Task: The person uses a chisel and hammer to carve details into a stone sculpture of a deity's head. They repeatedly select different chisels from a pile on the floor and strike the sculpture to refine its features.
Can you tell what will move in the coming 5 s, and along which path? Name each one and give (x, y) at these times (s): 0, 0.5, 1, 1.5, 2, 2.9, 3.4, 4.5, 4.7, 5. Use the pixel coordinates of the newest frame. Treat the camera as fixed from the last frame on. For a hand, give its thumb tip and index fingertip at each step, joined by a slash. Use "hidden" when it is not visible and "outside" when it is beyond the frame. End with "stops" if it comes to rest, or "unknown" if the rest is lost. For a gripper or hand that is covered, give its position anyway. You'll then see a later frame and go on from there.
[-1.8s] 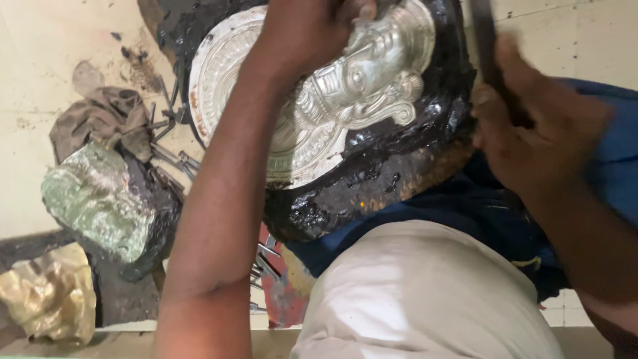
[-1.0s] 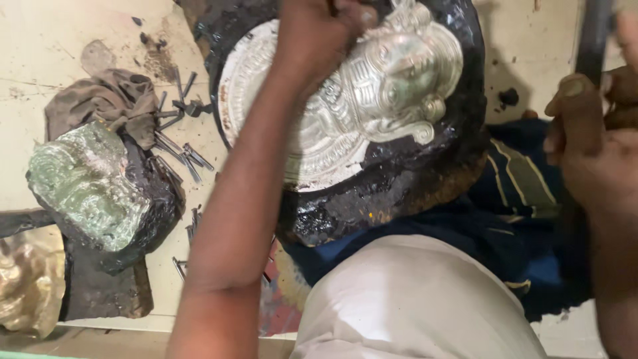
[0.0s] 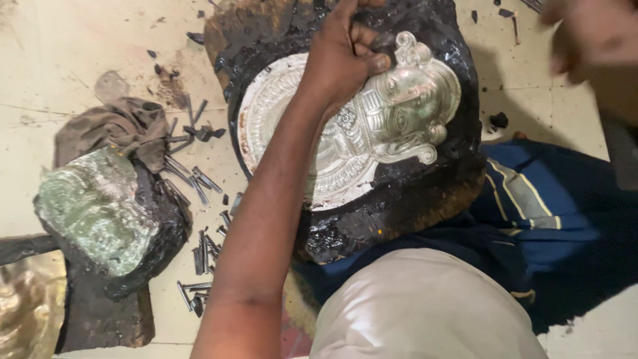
dark metal hammer: hidden hidden (437, 30) hidden hidden hidden hidden hidden hidden (543, 91)
round-headed steel chisel: (383, 43) (382, 46) (383, 47) (382, 45) (381, 43) (403, 38) (407, 41) (404, 44) (402, 49) (405, 53)
left hand: (384, 62)/(381, 2) (385, 64)/(377, 0) (383, 65)/(374, 9) (382, 64)/(373, 10) (382, 63)/(370, 8) (392, 54)/(386, 14) (397, 52)/(394, 37) (392, 60)/(386, 31) (393, 60)/(393, 30) (397, 63)/(393, 23)
right hand: (501, 55)/(500, 35) (484, 62)/(486, 55) (477, 58)/(477, 39) (487, 51)/(490, 39) (492, 57)/(497, 52) (527, 79)/(523, 83) (549, 98)/(536, 106) (518, 114)/(514, 107) (524, 117)/(521, 108) (523, 128)/(523, 105)

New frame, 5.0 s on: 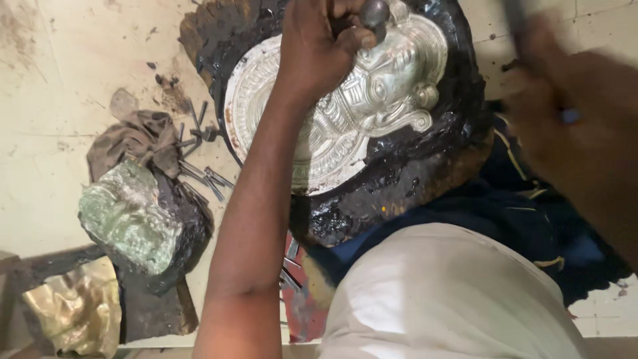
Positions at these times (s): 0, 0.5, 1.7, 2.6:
dark metal hammer: (518, 28) (511, 49) hidden (472, 28)
left hand: (368, 28)/outside (385, 37)/outside (367, 23)/(358, 21) (367, 30)/(354, 18)
right hand: (501, 75)/(500, 48) (510, 101)/(518, 63) (492, 78)/(495, 47) (494, 85)/(495, 42)

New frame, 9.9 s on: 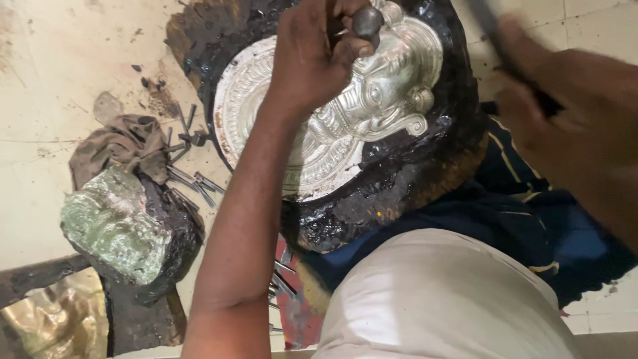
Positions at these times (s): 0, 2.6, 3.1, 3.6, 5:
silver deity head on pitch-covered wooden block: (329, 110) (329, 110) (329, 110) (329, 110) (318, 79)
dark metal hammer: (498, 45) hidden hidden (510, 18) (550, 51)
left hand: (375, 32)/(351, 3) (366, 36)/(366, 27) unknown
right hand: (481, 87)/(490, 44) (496, 103)/(511, 69) (489, 102)/(503, 64) (505, 81)/(520, 68) (518, 96)/(521, 85)

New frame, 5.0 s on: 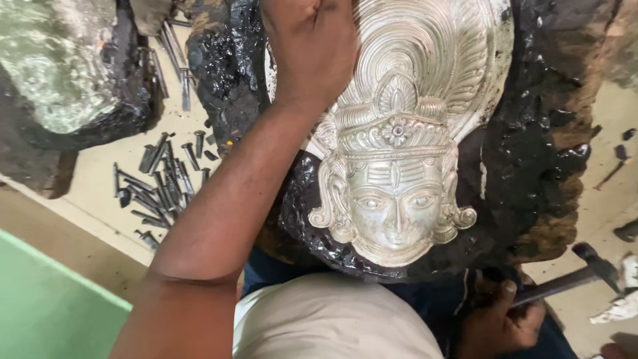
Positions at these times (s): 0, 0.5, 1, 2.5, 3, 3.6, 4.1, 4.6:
silver deity head on pitch-covered wooden block: (399, 125) (401, 130) (404, 136) (395, 133) (397, 133) (387, 139) (384, 140) (387, 133)
dark metal hammer: (560, 284) (541, 269) (500, 287) (492, 325) stops
right hand: (508, 284)/(516, 277) (498, 277)/(532, 273) (503, 267)/(506, 248) outside outside outside outside outside

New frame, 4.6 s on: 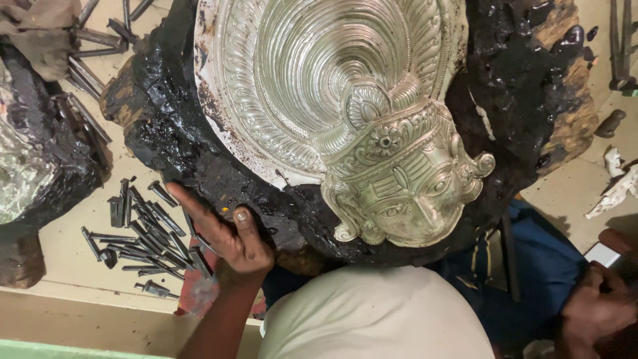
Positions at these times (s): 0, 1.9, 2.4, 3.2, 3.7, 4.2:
silver deity head on pitch-covered wooden block: (364, 115) (274, 242) stops
dark metal hammer: (509, 257) hidden hidden hidden (503, 218) hidden
short steel chisel: hidden hidden (169, 174) (177, 158) (146, 184) (283, 168)
left hand: (240, 211)/(177, 190) (152, 159)/(115, 135) (34, 320)/(25, 311) (163, 176)/(162, 164) (147, 186)/(133, 177) (301, 202)/(275, 175)

